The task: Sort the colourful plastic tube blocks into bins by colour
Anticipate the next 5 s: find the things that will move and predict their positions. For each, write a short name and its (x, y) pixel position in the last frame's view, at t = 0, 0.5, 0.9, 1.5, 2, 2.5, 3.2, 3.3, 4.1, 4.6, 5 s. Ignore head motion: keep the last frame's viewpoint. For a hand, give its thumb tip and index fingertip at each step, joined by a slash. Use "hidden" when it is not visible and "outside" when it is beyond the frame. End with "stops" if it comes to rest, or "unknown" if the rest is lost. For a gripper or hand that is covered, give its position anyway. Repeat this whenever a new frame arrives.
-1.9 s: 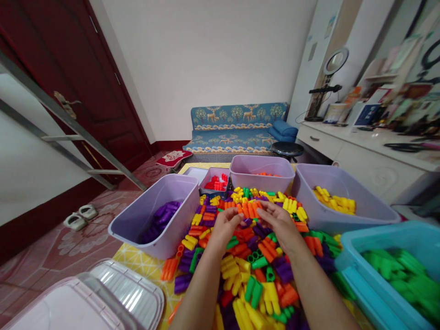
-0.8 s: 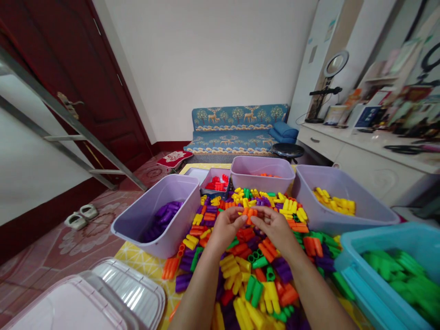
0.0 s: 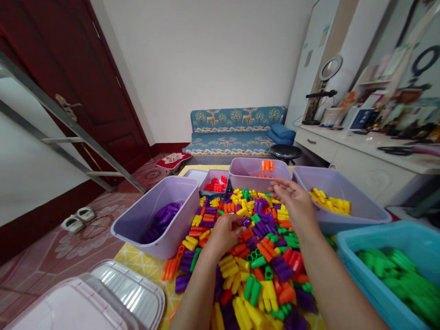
yellow tube block: hidden hidden (246, 214) (248, 221) (239, 215) (246, 216) (343, 192) hidden hidden hidden hidden
orange tube block: hidden hidden hidden hidden hidden hidden hidden hidden (239, 216) (243, 209) (251, 211)
left hand: (244, 228)/(247, 222) (241, 225)/(244, 216) (243, 225)/(248, 219) (251, 228)/(252, 223) (240, 216)/(244, 210) (244, 213)/(239, 208) (246, 219)/(246, 215) (250, 223)/(250, 218) (251, 221)/(244, 206) (247, 211)/(244, 201) (243, 208)/(244, 203)
right hand: (274, 187)/(273, 182) (262, 210)/(256, 198) (252, 216)/(245, 206) (255, 222)/(247, 217) (258, 215)/(255, 213) (252, 225)/(244, 214) (313, 195)/(310, 194) (307, 196)/(305, 193) (261, 210)/(259, 207) (248, 214)/(247, 208) (255, 213)/(253, 203)

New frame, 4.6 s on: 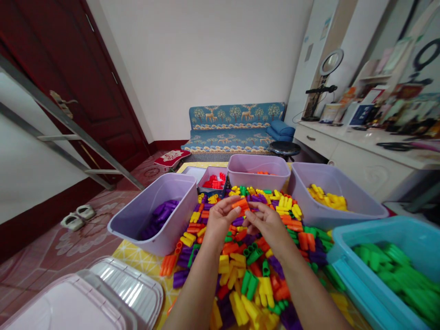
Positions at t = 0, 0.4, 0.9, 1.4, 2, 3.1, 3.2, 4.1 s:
orange tube block: (241, 206) (248, 208) (245, 213) (245, 221) (255, 232) hidden hidden hidden
orange tube block: hidden hidden hidden hidden hidden (243, 226) (245, 221) (254, 210)
left hand: (244, 208)/(241, 198) (241, 205)/(242, 200) (243, 210)/(241, 206) (246, 222)/(246, 219) (242, 235)/(245, 232) (248, 237)/(246, 210) (245, 232)/(246, 208) (239, 210)/(240, 202)
right hand: (246, 210)/(245, 205) (253, 210)/(251, 200) (247, 214)/(247, 206) (247, 217)/(246, 215) (256, 230)/(254, 229) (251, 228)/(247, 208) (249, 228)/(242, 207) (252, 211)/(251, 201)

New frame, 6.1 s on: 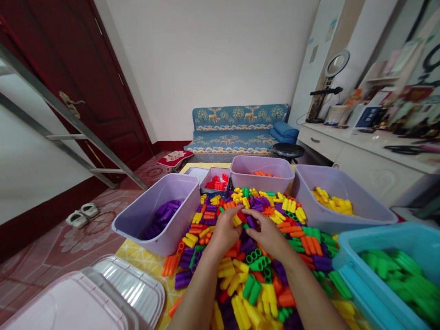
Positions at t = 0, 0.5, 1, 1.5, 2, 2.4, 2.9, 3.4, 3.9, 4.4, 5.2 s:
green tube block: hidden hidden (241, 221) (238, 213) (236, 212) hidden hidden hidden hidden hidden hidden
purple tube block: hidden (261, 222) (257, 217) (253, 214) (254, 213) (246, 213) (211, 190) hidden hidden hidden hidden
bunch of purple tube blocks: hidden hidden hidden hidden hidden hidden hidden hidden (248, 234) (249, 220) (250, 218)
left hand: (237, 227)/(245, 207) (245, 225)/(244, 212) (247, 228)/(249, 209) (247, 211)/(242, 211) (239, 208)/(238, 203) (248, 221)/(244, 204) (213, 195)/(208, 185) (190, 194)/(193, 184) (239, 229)/(237, 216) (245, 225)/(248, 210) (249, 217)/(242, 207)
right hand: (250, 231)/(241, 211) (252, 226)/(247, 212) (250, 218)/(248, 209) (248, 217)/(244, 213) (253, 217)/(250, 213) (250, 219)/(248, 218) (250, 218)/(249, 214) (258, 219)/(255, 214) (248, 250)/(246, 223) (248, 232)/(246, 209) (252, 215)/(250, 208)

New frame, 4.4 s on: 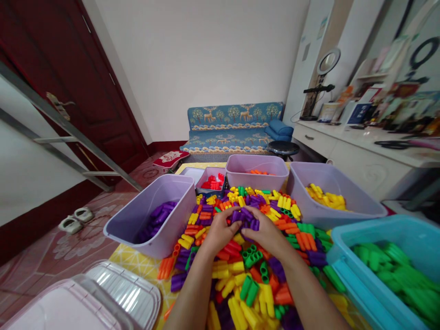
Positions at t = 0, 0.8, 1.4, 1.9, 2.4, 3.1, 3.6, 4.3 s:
bunch of purple tube blocks: (244, 218) (245, 216) (248, 211) (245, 209) (245, 212) (214, 197) hidden hidden
left hand: (241, 224)/(243, 208) (243, 216)/(237, 205) (249, 219)/(245, 207) (243, 212)/(239, 209) (241, 213)/(240, 207) (217, 197)/(218, 192) (162, 198)/(174, 187) (246, 245)/(244, 222)
right hand: (244, 230)/(242, 208) (247, 213)/(245, 207) (248, 212)/(246, 210) (251, 207)/(243, 208) (247, 214)/(244, 210) (247, 218)/(248, 215) (244, 219)/(243, 213) (258, 244)/(255, 228)

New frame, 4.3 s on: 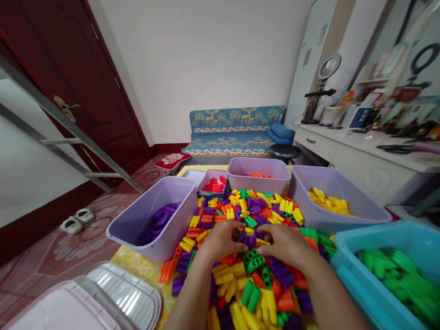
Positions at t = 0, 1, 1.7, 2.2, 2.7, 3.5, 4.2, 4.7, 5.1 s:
purple tube block: hidden (240, 216) (238, 213) (186, 193) (185, 192) hidden hidden hidden hidden
purple tube block: hidden hidden hidden hidden hidden (239, 222) (241, 217) (241, 216) (242, 208)
purple tube block: hidden hidden hidden hidden hidden hidden (254, 236) (256, 224) (255, 208)
left hand: (248, 249)/(246, 226) (245, 220)/(242, 205) (241, 217)/(235, 209) (188, 199)/(183, 193) (189, 199)/(183, 189) (238, 217)/(241, 211) (247, 230)/(245, 205) (247, 223)/(250, 204) (238, 209)/(241, 201)
right hand: (260, 248)/(257, 232) (249, 215)/(248, 213) (254, 211)/(254, 208) (248, 219)/(247, 217) (245, 223)/(243, 219) (244, 233)/(242, 233) (247, 221)/(246, 219) (250, 216)/(248, 217) (260, 207)/(259, 202)

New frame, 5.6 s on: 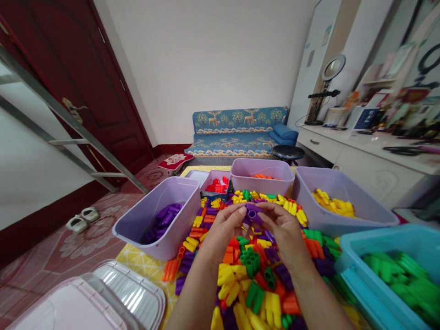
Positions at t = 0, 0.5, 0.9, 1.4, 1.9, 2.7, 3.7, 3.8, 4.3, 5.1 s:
purple tube block: (250, 214) (245, 210) (167, 195) hidden hidden hidden hidden hidden hidden hidden
purple tube block: (258, 214) (256, 208) (258, 206) (256, 207) (229, 203) hidden hidden hidden hidden hidden
purple tube block: hidden hidden hidden hidden hidden (264, 224) (256, 217) (256, 217) (255, 217) (252, 219)
left hand: (249, 209)/(255, 207) (240, 202)/(249, 202) (162, 202)/(172, 193) (216, 196)/(220, 188) (236, 209)/(230, 196) (243, 228)/(240, 212) (248, 223)/(247, 209) (248, 223)/(246, 208) (249, 221)/(247, 208) (253, 229)/(251, 213)
right hand: (258, 213)/(257, 207) (264, 209)/(263, 204) (266, 207)/(265, 204) (263, 208)/(262, 204) (254, 213)/(251, 214) (270, 233)/(264, 215) (254, 224)/(249, 209) (254, 224)/(249, 209) (251, 219)/(248, 208) (249, 218)/(248, 223)

